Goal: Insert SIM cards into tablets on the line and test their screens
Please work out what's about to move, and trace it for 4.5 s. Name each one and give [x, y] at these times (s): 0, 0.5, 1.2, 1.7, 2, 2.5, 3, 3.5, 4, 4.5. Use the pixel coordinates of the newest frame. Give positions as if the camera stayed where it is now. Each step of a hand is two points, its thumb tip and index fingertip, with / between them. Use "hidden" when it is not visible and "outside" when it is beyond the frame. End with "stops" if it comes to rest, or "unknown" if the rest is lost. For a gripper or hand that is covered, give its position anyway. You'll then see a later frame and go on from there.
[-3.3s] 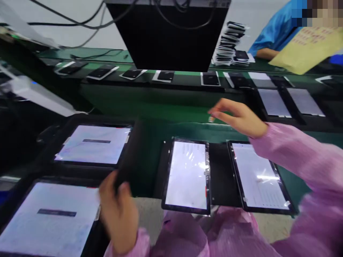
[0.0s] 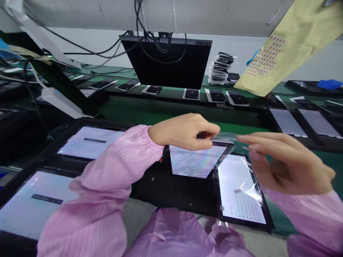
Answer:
tablet with white menu screen: [197, 158] [188, 158] [181, 155] [198, 143] [198, 175] [201, 180] stops
tablet with white menu screen and sticker: [241, 188] [241, 188] [241, 188] [241, 188] [241, 188] [241, 188] [256, 189] [292, 163] [243, 200] [240, 193]
orange test SIM card: [232, 138] [197, 136] [195, 139] [180, 114] [180, 142] [183, 142] stops
orange test SIM card: [272, 176] [272, 176] [272, 176] [272, 176] [272, 172] [271, 164] hidden hidden hidden hidden
left hand: [205, 140]/[201, 141] [190, 129]/[184, 128] [186, 127]/[177, 130] [166, 119]/[172, 124] [173, 139]/[176, 150] [225, 143]/[223, 151] [244, 138]/[244, 152] outside/[342, 120] [308, 254]/[297, 238] [217, 151]/[215, 157]
right hand: [249, 149]/[242, 148] [200, 134]/[200, 136] [195, 137]/[195, 145] [287, 135]/[282, 131] [274, 178]/[272, 175] [276, 167]/[273, 168] [282, 165]/[278, 170] outside [336, 237]/[335, 240] [251, 153]/[248, 157]

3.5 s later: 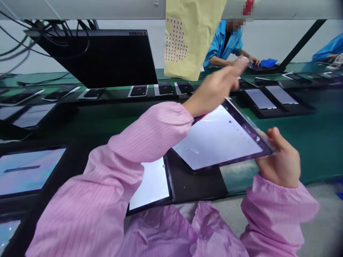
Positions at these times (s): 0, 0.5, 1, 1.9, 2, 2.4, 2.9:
tablet with white menu screen and sticker: [217, 139] [201, 180] [201, 176] [207, 158] [213, 148] stops
orange test SIM card: hidden hidden hidden [240, 114] [253, 107] [274, 105] [242, 121]
left hand: [244, 67]/[235, 93] [246, 208]/[239, 198] [176, 142]/[177, 148] [204, 125]/[202, 133] [211, 120]/[208, 128] [214, 121]/[219, 126] [224, 127]/[222, 130]
right hand: [265, 128]/[262, 134] [271, 185]/[271, 188] [206, 136]/[206, 141] [242, 113]/[241, 119] [254, 108]/[252, 114] [280, 110]/[276, 106] [250, 120]/[253, 122]

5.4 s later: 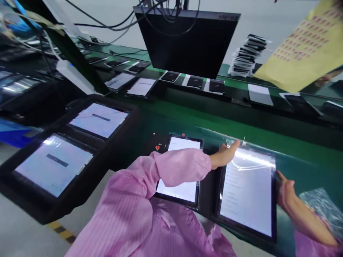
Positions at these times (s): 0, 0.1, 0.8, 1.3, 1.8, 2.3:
orange test SIM card: [183, 135] [183, 135] [185, 136] [184, 136] [256, 150] hidden

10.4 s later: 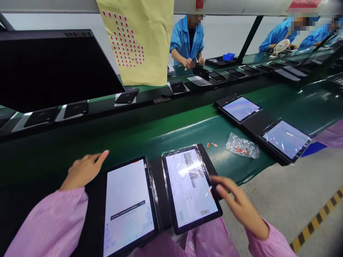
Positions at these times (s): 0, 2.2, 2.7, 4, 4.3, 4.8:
tablet showing a dark dialog bar: [129, 207] [97, 247] [90, 255] outside outside outside
left hand: [113, 150]/[113, 160] outside/[78, 249] [79, 235]/[39, 256] [30, 240]/[20, 251] [25, 242]/[13, 256] [20, 251]/outside
right hand: [214, 191]/[206, 186] [134, 237]/[109, 229] [75, 252]/[90, 236] outside outside outside

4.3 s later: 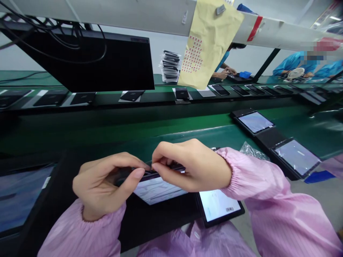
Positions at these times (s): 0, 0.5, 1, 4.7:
tablet showing a dark dialog bar: [161, 187] [147, 193] [143, 194] hidden
right hand: [156, 169]/[161, 172] [156, 167]/[158, 172] [156, 172]/[159, 182] unknown

